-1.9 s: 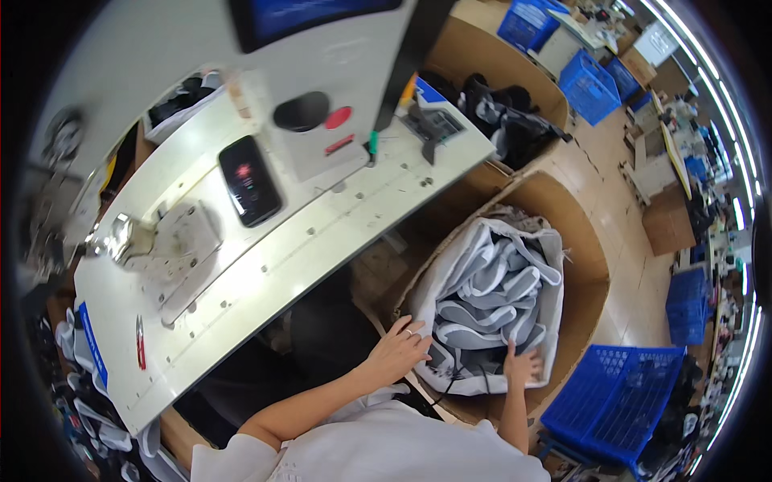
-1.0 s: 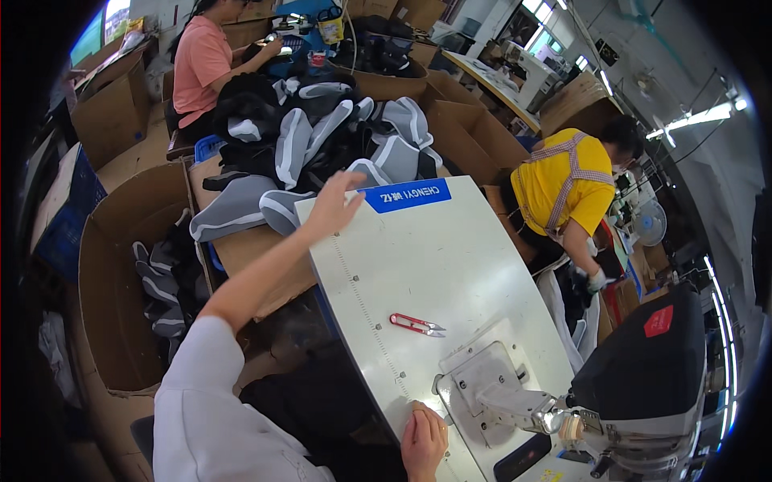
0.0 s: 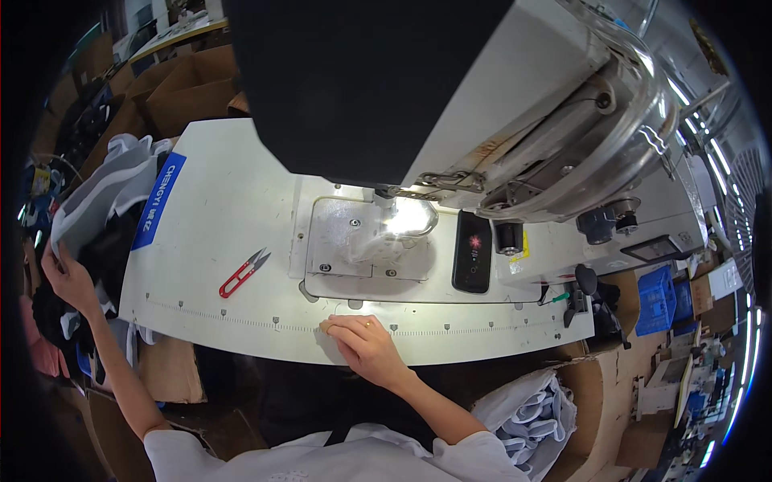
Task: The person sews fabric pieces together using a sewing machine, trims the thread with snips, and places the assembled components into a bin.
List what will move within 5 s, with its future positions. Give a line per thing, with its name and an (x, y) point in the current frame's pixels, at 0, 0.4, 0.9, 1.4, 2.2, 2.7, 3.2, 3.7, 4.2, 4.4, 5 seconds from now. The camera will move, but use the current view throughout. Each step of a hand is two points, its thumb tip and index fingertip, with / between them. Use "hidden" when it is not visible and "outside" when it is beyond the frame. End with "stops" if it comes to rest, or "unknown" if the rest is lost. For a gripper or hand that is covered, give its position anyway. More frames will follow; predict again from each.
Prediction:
gray and black fabric shoe upper: (103, 219) (284, 269) (297, 284) (268, 346) (324, 235) (380, 265) (356, 255) (360, 257) (367, 254) (366, 265) (361, 258)
red thread snips: (244, 274) (225, 264) (203, 251) (202, 259) stops
left hand: (60, 243)/(53, 238) (223, 261)/(218, 240) (204, 271)/(198, 241) (296, 334)/(319, 249) (313, 192)/(327, 178) (363, 248)/(379, 238) (355, 247)/(368, 224) (367, 246)/(381, 220) (373, 252)/(382, 219) (366, 261)/(380, 234) (362, 258)/(375, 232)
right hand: (339, 339)/(330, 328) (343, 319)/(363, 267) (366, 296)/(366, 264) (322, 305)/(295, 313) (448, 171)/(447, 169) (431, 240)/(460, 232) (439, 241)/(443, 242) (439, 239)/(424, 223) (435, 244)/(421, 220) (434, 256)/(424, 236) (428, 258)/(419, 240)

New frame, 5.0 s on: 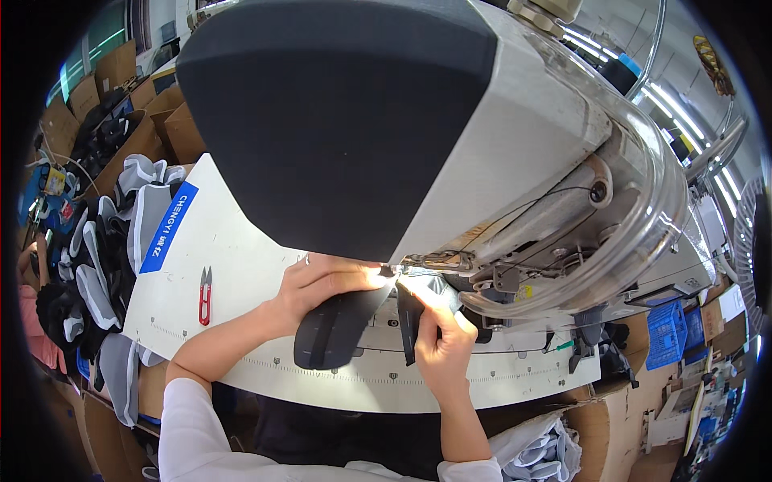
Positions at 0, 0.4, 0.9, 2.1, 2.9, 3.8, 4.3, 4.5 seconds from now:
gray and black fabric shoe upper: (356, 316) (369, 331) (372, 331) (373, 326) (388, 313) (397, 290) stops
left hand: (359, 311)/(372, 287) (362, 309)/(379, 296) (359, 309)/(376, 292) (356, 320)/(376, 307) (357, 315)/(374, 304) (357, 301)/(374, 292) (361, 308)/(375, 304) (358, 308)/(372, 305)
right hand: (428, 311)/(418, 293) (419, 309)/(414, 282) (416, 307)/(416, 279) (417, 305)/(421, 283) (418, 295)/(429, 277) (415, 301)/(429, 276) (410, 311)/(428, 285) (406, 310)/(422, 283)

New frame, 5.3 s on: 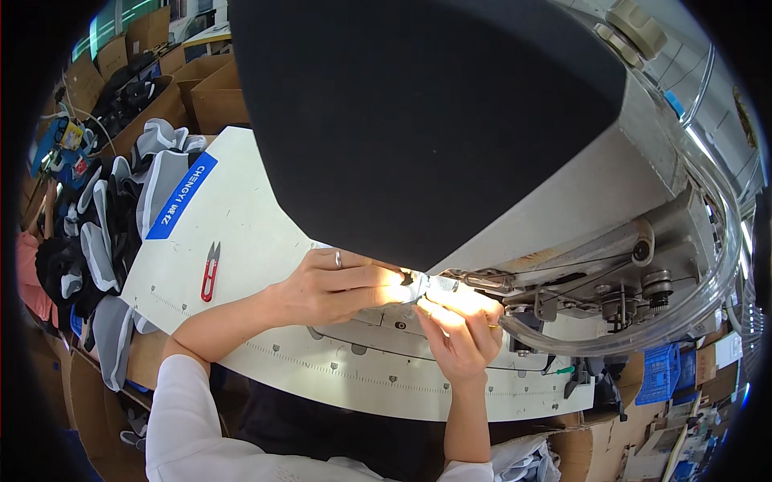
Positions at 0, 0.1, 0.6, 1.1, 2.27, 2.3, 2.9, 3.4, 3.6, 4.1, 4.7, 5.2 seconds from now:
gray and black fabric shoe upper: (416, 287) (418, 287) (411, 284) (393, 285) (267, 341) (274, 338) (357, 354) (356, 339) (360, 346) (362, 339) (361, 335) (366, 341)
left hand: (374, 293)/(390, 291) (375, 291)/(390, 292) (372, 272)/(398, 276) (365, 273)/(390, 256) (155, 333)/(165, 294) (159, 337)/(170, 297) (303, 354)/(316, 354) (354, 309)/(348, 283) (368, 315)/(365, 298) (370, 298)/(366, 291) (371, 288)/(365, 291) (367, 338)/(361, 268)
right hand: (420, 308)/(428, 313) (419, 308)/(426, 309) (419, 301)/(427, 293) (425, 309)/(439, 306) (335, 345)/(328, 341) (335, 335)/(326, 331) (435, 308)/(437, 315) (423, 311)/(440, 306) (424, 317)/(433, 306) (427, 308)/(433, 297) (429, 306)/(432, 292) (431, 332)/(440, 315)

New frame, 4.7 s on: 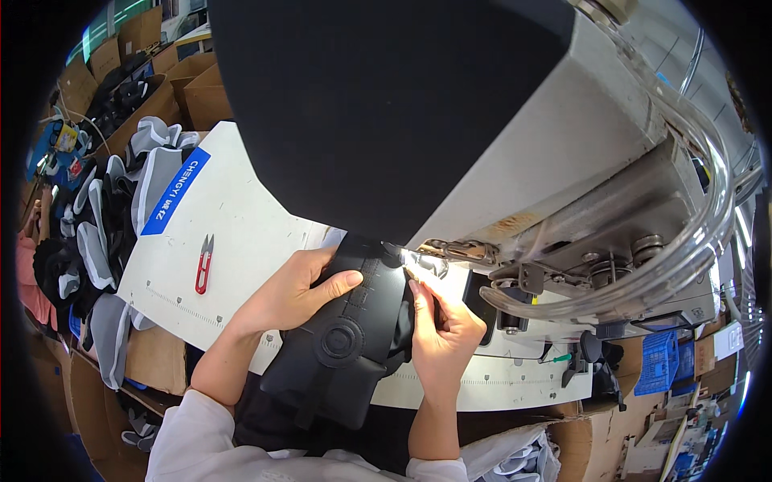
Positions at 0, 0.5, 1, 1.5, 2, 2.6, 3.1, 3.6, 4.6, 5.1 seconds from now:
gray and black fabric shoe upper: (352, 323) (358, 328) (354, 314) (348, 303) (357, 294) (383, 306) (389, 311) (405, 312) (418, 302) (391, 309)
left hand: (361, 274)/(356, 278) (357, 324)/(349, 252) (360, 396)/(370, 389) (375, 382)/(384, 373) (375, 368)/(389, 349) (370, 364)/(384, 352) (347, 340)/(394, 323) (349, 332)/(392, 316) (365, 302)/(400, 293) (343, 265)/(343, 244)
right hand: (420, 293)/(423, 279) (423, 319)/(431, 301) (418, 329)/(410, 314) (425, 315)/(417, 302) (427, 327)/(416, 317) (432, 342)/(407, 318) (458, 302)/(447, 294) (462, 297)/(456, 291) (476, 281)/(484, 280) (455, 292)/(454, 286)

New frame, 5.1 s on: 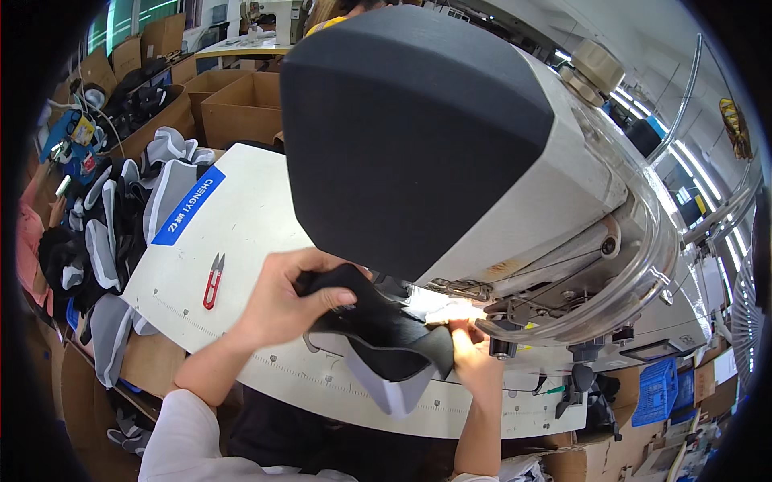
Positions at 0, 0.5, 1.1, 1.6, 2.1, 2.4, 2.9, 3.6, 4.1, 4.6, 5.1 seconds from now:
gray and black fabric shoe upper: (392, 337) (373, 295) (373, 312) (376, 316) (381, 312) (385, 313) (339, 266) (336, 355) (357, 354) stops
left hand: (351, 294)/(352, 275) (352, 262)/(365, 256) (362, 321)/(364, 328) (363, 325)/(363, 330) (364, 314)/(359, 319) (364, 315)/(362, 315) (332, 227)/(334, 201) (360, 301)/(367, 261) (375, 241)/(381, 240) (383, 259)/(391, 259) (376, 251)/(386, 249)
right hand: (452, 324)/(453, 318) (442, 323)/(442, 307) (428, 308)/(431, 293) (431, 309)/(436, 294) (435, 305)/(442, 292) (445, 304)/(455, 294) (471, 308)/(461, 306) (364, 340)/(374, 358) (395, 328)/(389, 328) (405, 318)/(391, 325) (399, 325)/(386, 331)

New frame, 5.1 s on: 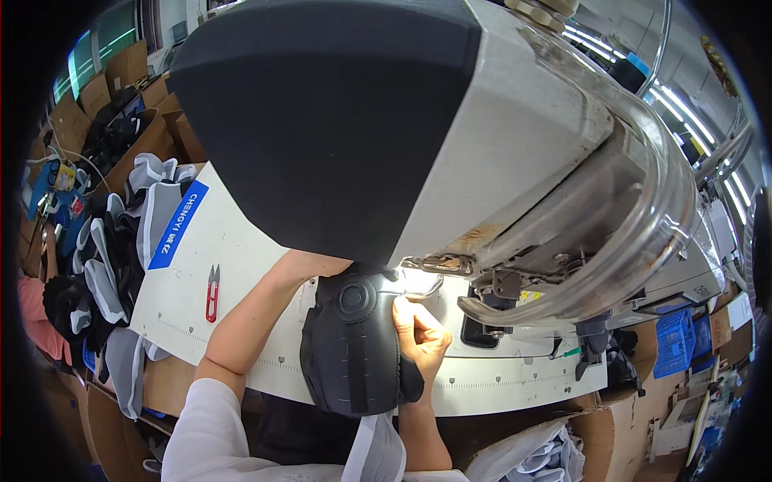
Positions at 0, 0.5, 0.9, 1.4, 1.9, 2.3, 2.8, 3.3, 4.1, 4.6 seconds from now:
gray and black fabric shoe upper: (358, 343) (361, 334) (369, 338) (390, 360) (355, 357) (358, 358) (367, 358) (395, 388) outside hidden
red thread snips: (212, 294) (212, 294) (212, 294) (237, 323) (265, 350) (291, 353) (267, 310) (358, 364) (282, 300) (275, 296)
left hand: (366, 236)/(376, 232) (362, 224)/(371, 219) (367, 221)/(379, 209) (249, 273)/(245, 258) (251, 361)/(255, 345) (287, 361)/(281, 350) (272, 318)/(265, 303) (355, 377)/(344, 354) (266, 307)/(266, 282) (228, 311)/(218, 285)
right hand: (401, 308)/(388, 316) (406, 305)/(399, 304) (415, 308)/(404, 327) (354, 380)/(350, 368) (337, 385)/(337, 386) (337, 392)/(334, 381) (341, 385)/(345, 375) (420, 394)/(422, 380) outside (550, 409)/(557, 417)

